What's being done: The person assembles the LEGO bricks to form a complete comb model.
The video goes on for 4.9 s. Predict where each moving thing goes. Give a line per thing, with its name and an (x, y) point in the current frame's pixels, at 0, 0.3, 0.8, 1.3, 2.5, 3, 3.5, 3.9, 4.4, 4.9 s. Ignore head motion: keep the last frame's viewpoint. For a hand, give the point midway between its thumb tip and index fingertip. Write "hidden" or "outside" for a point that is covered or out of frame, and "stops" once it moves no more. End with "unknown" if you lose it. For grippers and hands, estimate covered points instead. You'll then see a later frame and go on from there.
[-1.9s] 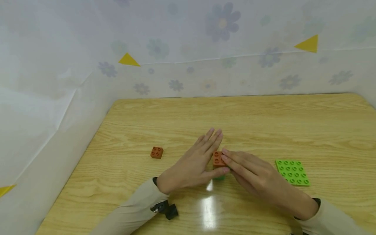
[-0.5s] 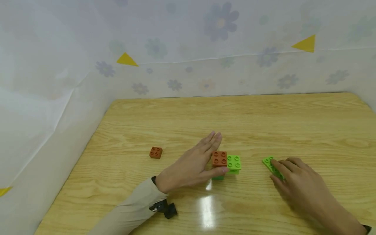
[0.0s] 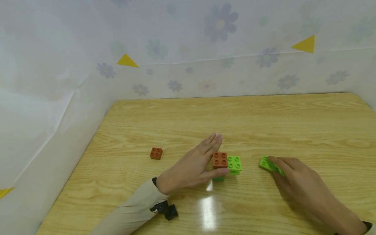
lime green 2x4 LEGO plate: (273, 166) (271, 162) (264, 154) (258, 150) (229, 158) stops
right hand: (269, 165) (272, 162) (267, 156) (262, 154) (234, 161) (232, 162) (231, 162) (232, 162) (233, 162) (235, 163)

